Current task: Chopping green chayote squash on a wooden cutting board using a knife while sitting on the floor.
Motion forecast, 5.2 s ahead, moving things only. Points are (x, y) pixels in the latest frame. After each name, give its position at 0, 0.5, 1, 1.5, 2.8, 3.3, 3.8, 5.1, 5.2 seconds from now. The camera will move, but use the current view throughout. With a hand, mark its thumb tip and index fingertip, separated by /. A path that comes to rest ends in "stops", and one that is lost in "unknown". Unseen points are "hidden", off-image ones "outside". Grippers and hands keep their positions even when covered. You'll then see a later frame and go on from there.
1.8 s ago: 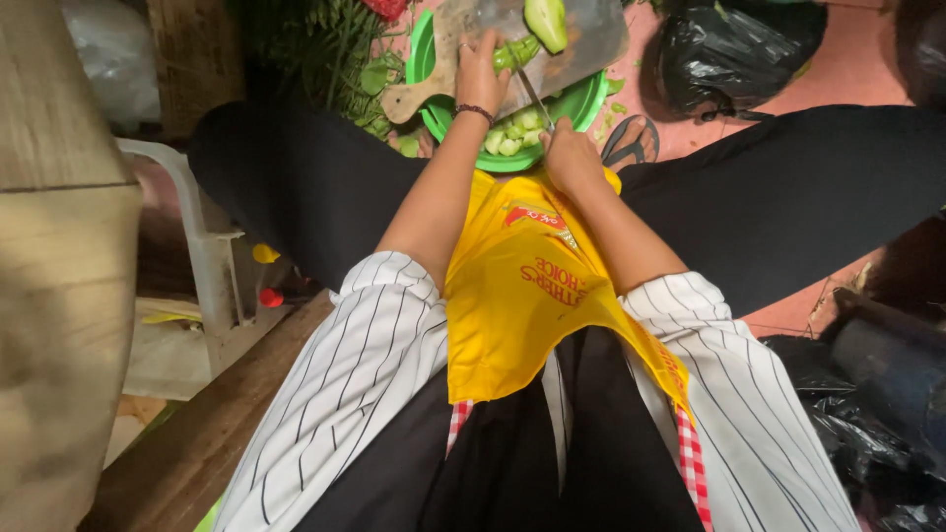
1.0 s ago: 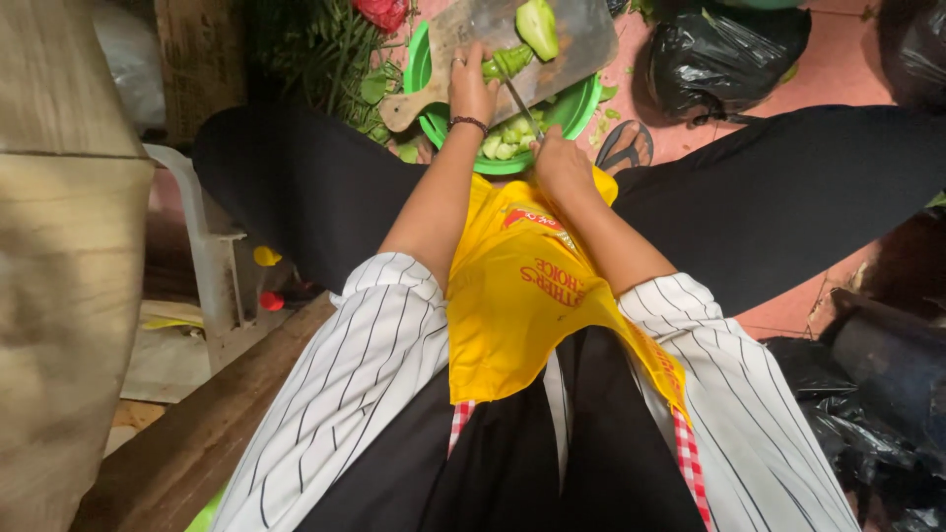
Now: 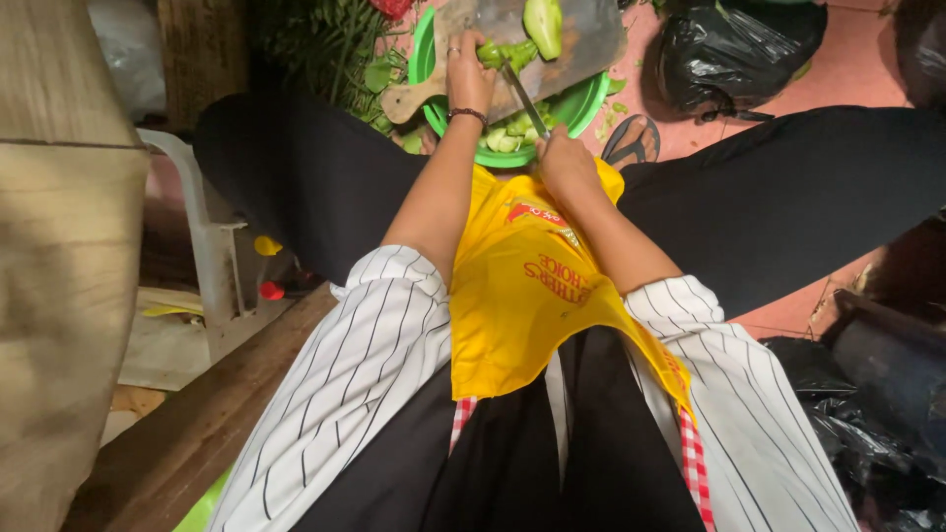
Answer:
kitchen knife: (526, 102) (514, 97) (531, 151) (579, 119) (574, 103) (574, 101) (546, 88) (542, 125) (548, 137)
sliced chayote piece: (506, 55) (509, 63) (505, 71) (538, 106) hidden hidden hidden hidden hidden
chayote half: (542, 25) (542, 25) (542, 25) (542, 25) (545, 58) (528, 48) (520, 54) (513, 56) (514, 71)
left hand: (490, 70)/(480, 43) (489, 75)/(480, 52) (482, 81)/(476, 51) (515, 115)/(544, 87) (531, 73)/(535, 40) (504, 55)/(511, 29) (514, 51)/(503, 34) (508, 57)/(501, 29) (506, 66)/(517, 38)
right hand: (536, 141)/(557, 142) (526, 131)/(543, 131) (549, 178)/(565, 172) (593, 150)/(615, 139) (583, 138)/(598, 141) (581, 140)/(599, 140) (556, 125)/(574, 125) (556, 170)/(573, 160) (567, 170)/(584, 169)

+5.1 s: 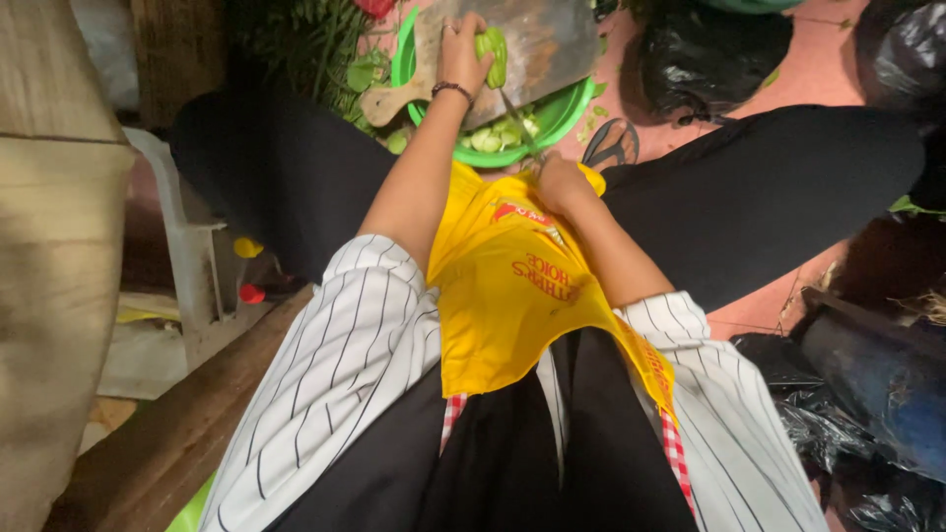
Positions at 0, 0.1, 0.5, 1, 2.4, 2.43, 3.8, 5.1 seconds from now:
kitchen knife: (520, 126) (527, 138) (544, 118) (545, 112) (534, 129) (533, 130) (557, 106) (595, 116)
wooden cutting board: (504, 47) (504, 47) (504, 47) (504, 47) (499, 57) (500, 56) (509, 75) (514, 86)
chayote half: (492, 56) (493, 71) (503, 75) (512, 71) (506, 121) (506, 121) (503, 137) (515, 127)
left hand: (488, 57)/(481, 29) (486, 66)/(497, 37) (485, 63)/(498, 52) (507, 84)/(501, 41) (494, 67)/(493, 56) (492, 61)/(490, 49) (486, 54)/(471, 18) (481, 41)/(475, 31)
right hand: (534, 171)/(551, 161) (545, 171)/(562, 170) (551, 157)/(567, 159) (553, 150)/(569, 154) (540, 158)/(558, 156) (541, 158)/(558, 155) (523, 130)/(528, 131) (545, 147)/(557, 144)

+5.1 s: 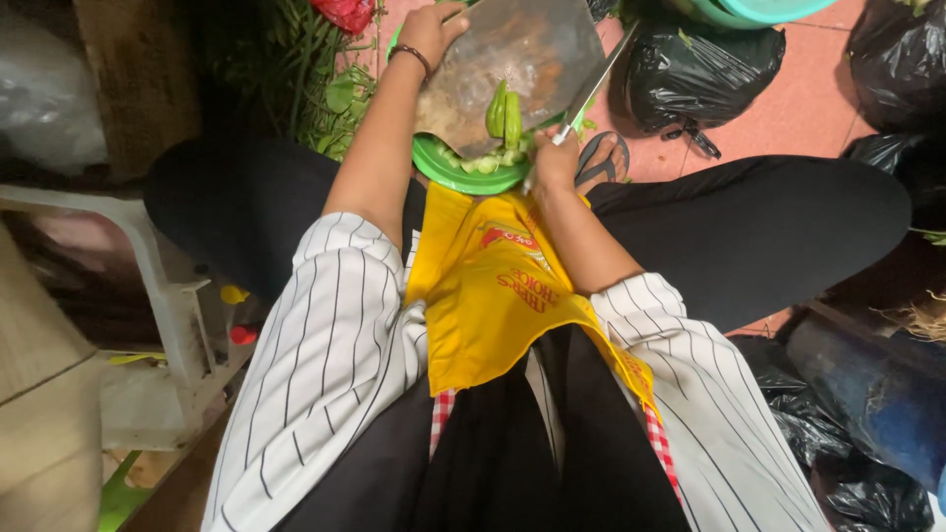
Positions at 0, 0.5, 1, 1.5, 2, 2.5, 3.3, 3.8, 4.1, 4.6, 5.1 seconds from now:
kitchen knife: (587, 100) (562, 86) (538, 91) (525, 93) (517, 82) (529, 104) (521, 112) (506, 94) (517, 110) (501, 97) (513, 130)
chayote half: (504, 114) (515, 87) (502, 66) (504, 64) (501, 64) (497, 65) (493, 68) (491, 64) (492, 62) (490, 64) (498, 73)
left hand: (466, 24)/(460, 12) (518, 115)/(490, 63) (496, 92)/(494, 50) (498, 84)/(499, 54) (497, 83)/(497, 52) (490, 83)/(489, 48) (488, 80)/(478, 51) (490, 80)/(479, 52) (487, 76)/(472, 49) stops
right hand: (536, 134)/(549, 131) (555, 110)/(573, 111) (551, 135)/(561, 134) (539, 136)/(554, 135) (530, 120)/(545, 114) (537, 148)/(552, 144) (534, 151)/(547, 147) (514, 128)/(527, 125) (525, 148)/(539, 143) (514, 139)/(528, 136) (540, 156)/(548, 154)

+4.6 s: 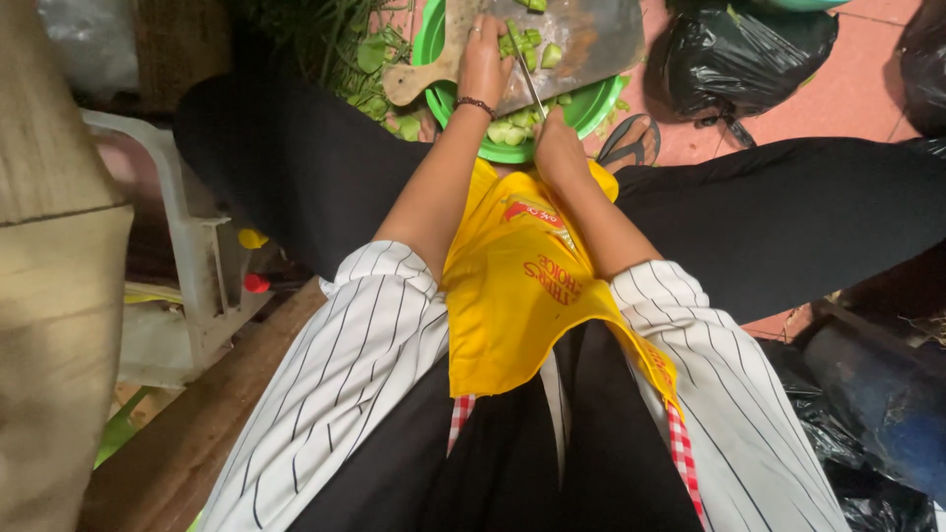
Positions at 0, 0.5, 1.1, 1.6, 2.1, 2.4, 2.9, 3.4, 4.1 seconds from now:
kitchen knife: (528, 80) (537, 115) (621, 116) (620, 101) (576, 136) (565, 126) (550, 128) (605, 134) (619, 138)
wooden cutting board: (542, 40) (542, 40) (542, 40) (539, 51) (510, 14) (487, 2) (523, 23) (510, 49) (538, 63)
chayote half: (519, 44) (526, 54) (545, 80) (554, 107) hidden hidden hidden hidden hidden
left hand: (510, 58)/(500, 30) (508, 60)/(500, 24) (510, 71)/(546, 54) (439, 68)/(436, 39) (414, 35)/outside (414, 21)/outside (404, 44)/(412, 9) (410, 71)/(398, 25) outside
right hand: (537, 125)/(551, 122) (562, 144)/(570, 143) (624, 127)/(639, 115) (654, 116)/(662, 97) (621, 130)/(624, 125) (597, 114)/(602, 110) (586, 169)/(596, 161) (642, 143)/(643, 136) (674, 154)/(678, 151)

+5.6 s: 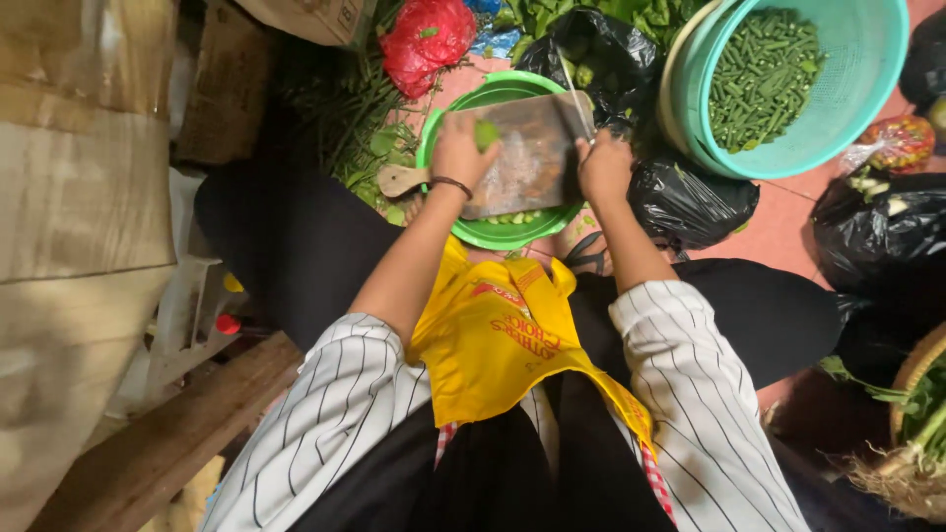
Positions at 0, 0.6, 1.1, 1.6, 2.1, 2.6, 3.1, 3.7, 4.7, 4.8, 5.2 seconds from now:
kitchen knife: (578, 103) (552, 189) (544, 191) (542, 178) (583, 201) (531, 185) (536, 180) (535, 179) (520, 196) (521, 189) (531, 175)
wooden cutting board: (514, 155) (514, 155) (514, 155) (514, 155) (514, 155) (514, 155) (514, 155) (514, 155) (490, 155) (494, 153) (502, 155)
whole green chayote: (485, 134) (521, 166) (524, 156) (526, 167) (510, 169) (513, 169) (522, 168) (524, 167) (506, 201) (509, 185) (519, 170)
left hand: (493, 146)/(464, 114) (525, 178)/(517, 147) (534, 163)/(511, 140) (530, 172)/(513, 142) (513, 181)/(515, 147) (515, 171)/(502, 152) (517, 192)/(517, 142) (520, 182)/(520, 155) (478, 148)/(466, 126) (473, 139)/(456, 126) (468, 121)/(463, 120)
right hand: (577, 147)/(598, 145) (554, 230)/(565, 218) (551, 232)/(555, 222) (546, 217)/(548, 210) (575, 225)/(594, 220) (542, 225)/(546, 220) (544, 223)/(548, 218) (546, 225)/(550, 216) (530, 234)/(532, 228) (533, 231)/(534, 223) (542, 227)/(544, 215)

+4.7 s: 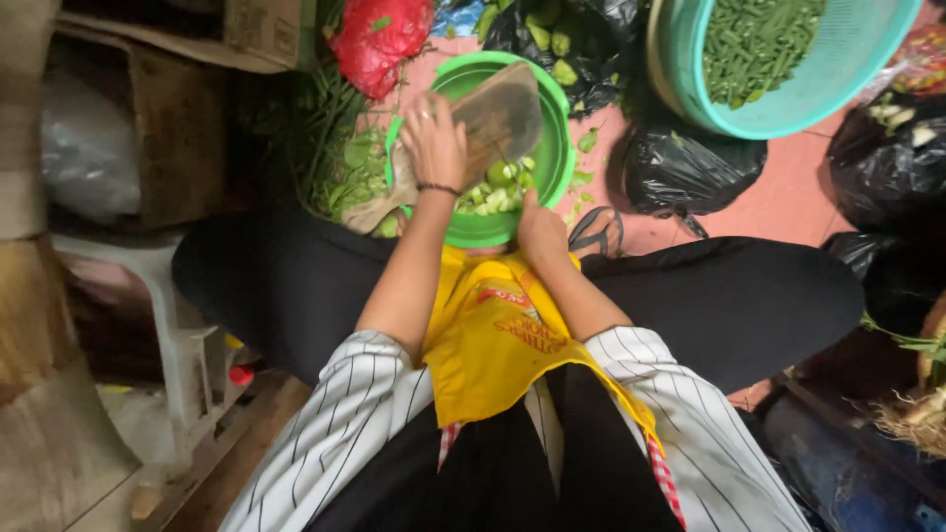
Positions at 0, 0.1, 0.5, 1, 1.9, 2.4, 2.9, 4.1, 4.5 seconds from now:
kitchen knife: (516, 166) (516, 159) (525, 145) (524, 141) (520, 139) (526, 155) (510, 157) (517, 161) (527, 150)
wooden cutting board: (476, 133) (481, 129) (490, 124) (496, 132) (496, 132) (496, 132) (501, 133) (520, 128) (528, 119)
whole green chayote: (501, 173) (503, 156) (511, 141) (516, 137) (514, 138) (507, 150) (498, 143) (510, 147) (519, 140)
left hand: (462, 122)/(446, 100) (456, 111)/(436, 100) (448, 89)/(442, 89) (498, 135)/(486, 113) (509, 145)/(500, 128) (496, 162)/(512, 137) (496, 146)/(434, 91) (461, 104)/(453, 110) (516, 147)/(471, 76)
right hand: (530, 207)/(532, 199) (533, 203)/(534, 194) (542, 201)/(544, 188) (544, 199)/(546, 183) (537, 184)/(538, 173) (538, 189)/(543, 177) (531, 199)/(532, 190) (539, 203)/(540, 193) (550, 196)/(551, 185)

